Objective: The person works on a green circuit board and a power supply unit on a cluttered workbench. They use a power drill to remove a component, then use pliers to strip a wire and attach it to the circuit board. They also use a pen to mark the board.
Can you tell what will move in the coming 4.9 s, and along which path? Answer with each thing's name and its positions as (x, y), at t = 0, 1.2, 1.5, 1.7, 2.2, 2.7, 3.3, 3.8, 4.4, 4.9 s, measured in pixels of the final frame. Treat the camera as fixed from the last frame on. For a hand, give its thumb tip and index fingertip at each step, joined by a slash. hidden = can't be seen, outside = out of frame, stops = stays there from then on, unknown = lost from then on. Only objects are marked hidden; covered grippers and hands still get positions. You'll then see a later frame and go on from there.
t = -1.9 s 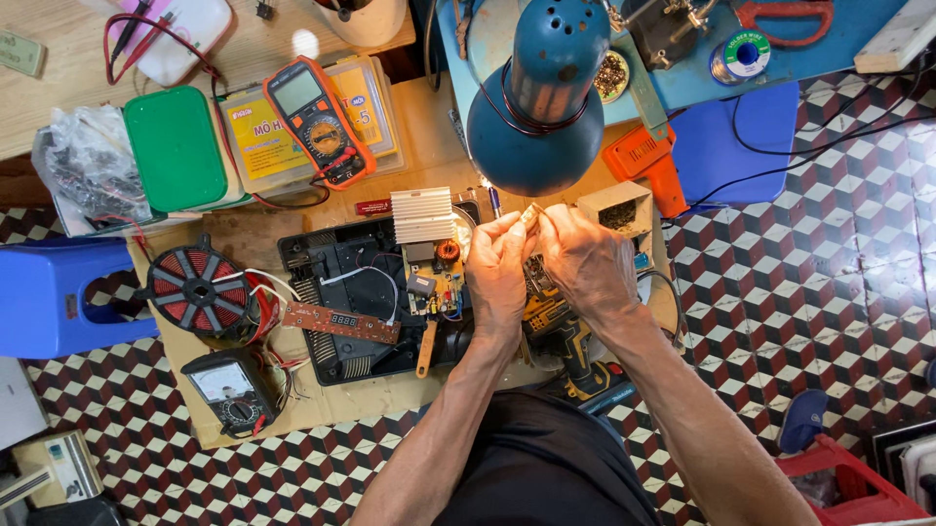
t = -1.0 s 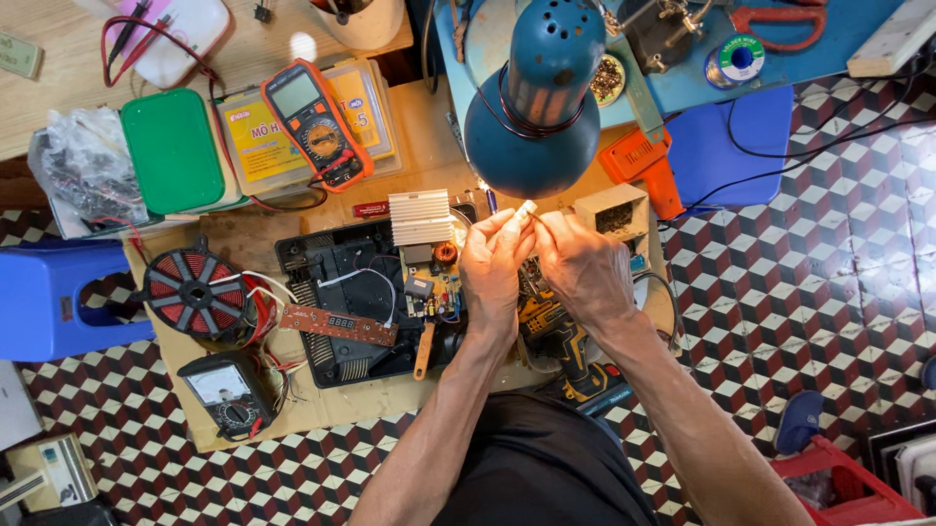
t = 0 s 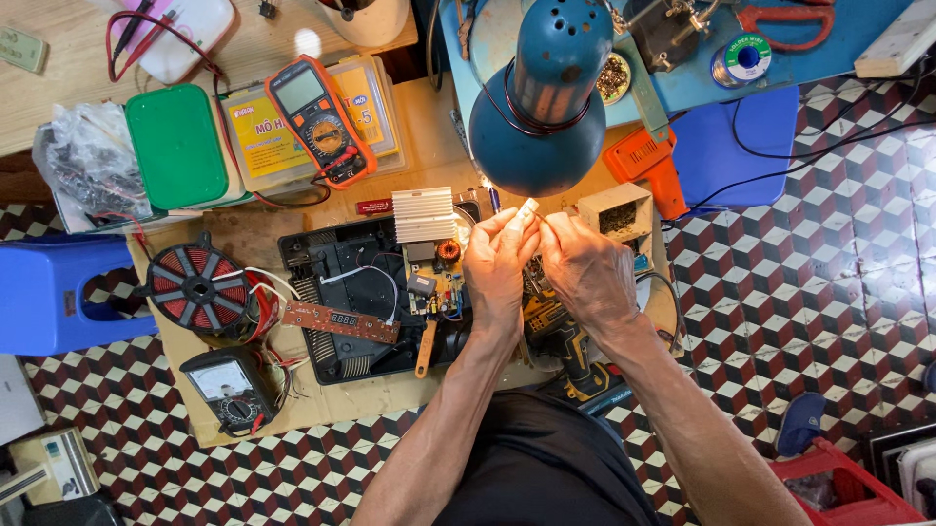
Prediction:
small tan circuit board piece: (526, 210) (529, 213) (529, 213) (533, 214) (536, 209) (539, 212) (543, 218) (546, 223) stops
green utility knife: hidden hidden hidden hidden (601, 294) (579, 297) (568, 308) (580, 309) (577, 311) (587, 304)
left hand: (515, 222)/(513, 212) (515, 223)/(516, 211) (517, 222)/(517, 211) (519, 223)/(519, 211) (518, 220)/(525, 210) (521, 223)/(531, 211) (528, 224)/(537, 215) stops
right hand: (545, 235)/(550, 243) (545, 235)/(550, 242) (549, 235)/(553, 239) (553, 229)/(558, 235) (575, 224)/(564, 201) (547, 236)/(531, 215) (539, 245)/(532, 220) (543, 243)/(536, 229) (548, 243)/(538, 229) (558, 239)/(541, 233)

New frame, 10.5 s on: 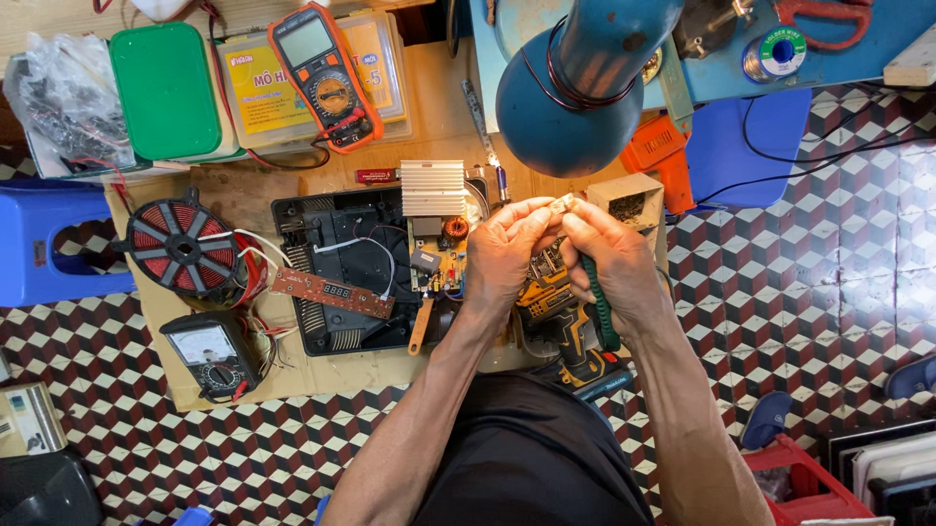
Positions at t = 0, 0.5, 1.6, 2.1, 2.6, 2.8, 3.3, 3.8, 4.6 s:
small tan circuit board piece: (562, 205) (561, 206) (563, 208) (566, 219) (564, 267) (577, 271) hidden hidden (556, 245)
green utility knife: (597, 295) (594, 294) (603, 298) (614, 298) (587, 333) (564, 355) (589, 282) (584, 224) (585, 230)
left hand: (543, 214)/(552, 201) (544, 215)/(553, 202) (547, 215)/(554, 200) (537, 226)/(552, 214) (543, 252)/(549, 243) (543, 265)/(558, 265) (512, 309)/(526, 309) (514, 313)/(520, 315) (469, 269)/(383, 222)
right hand: (570, 224)/(553, 212) (570, 222)/(555, 216) (570, 221)/(556, 210) (601, 217)/(586, 215) (572, 253)/(567, 264) (556, 280)/(552, 293) (579, 238)/(577, 234) (592, 223)/(598, 200) (581, 241)/(568, 233)

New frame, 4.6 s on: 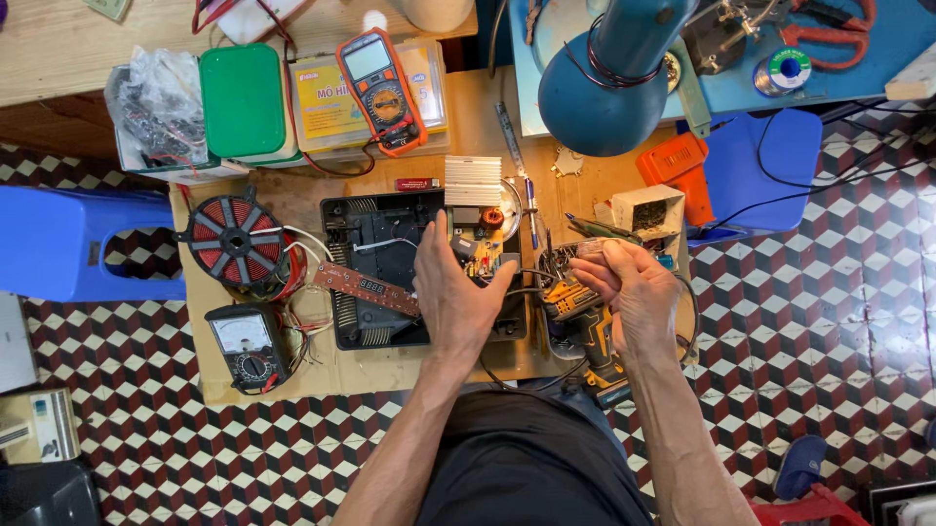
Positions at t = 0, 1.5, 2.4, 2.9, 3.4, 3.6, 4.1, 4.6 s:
green circuit board with heatsink: (474, 219) (491, 209) (503, 202) (535, 227) (498, 236) (491, 235) (494, 226) (503, 225)
left hand: (509, 266)/(437, 215) (522, 253)/(453, 185) (522, 267)/(473, 198) (485, 210)/(533, 204) (450, 206)/(463, 207) (452, 215)/(452, 214) (456, 204)/(454, 208) (480, 225)/(474, 213)
right hand: (615, 246)/(603, 240) (561, 238)/(553, 240) (580, 227)/(570, 230) (601, 196)/(596, 189) (567, 219)/(561, 216) (555, 218)/(549, 216) (559, 200)/(556, 200) (565, 195)/(561, 192)

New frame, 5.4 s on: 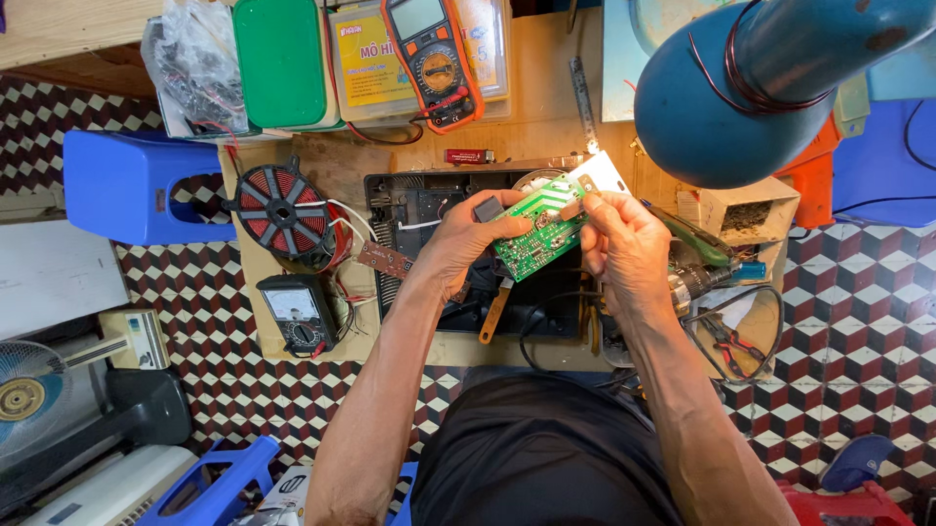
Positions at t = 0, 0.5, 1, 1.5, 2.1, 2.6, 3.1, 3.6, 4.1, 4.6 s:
small tan circuit board piece: (570, 210) (576, 211) (552, 215) (546, 217) (544, 217) (543, 218) (554, 214) (594, 213) stops
right hand: (591, 199)/(582, 207) (601, 202)/(588, 211) (575, 206)/(563, 214) (569, 206)/(557, 214) (566, 206)/(553, 215) (567, 207)/(553, 212) (582, 204)/(567, 212) (629, 208)/(613, 212) (626, 209)/(611, 212) (621, 207)/(606, 213)

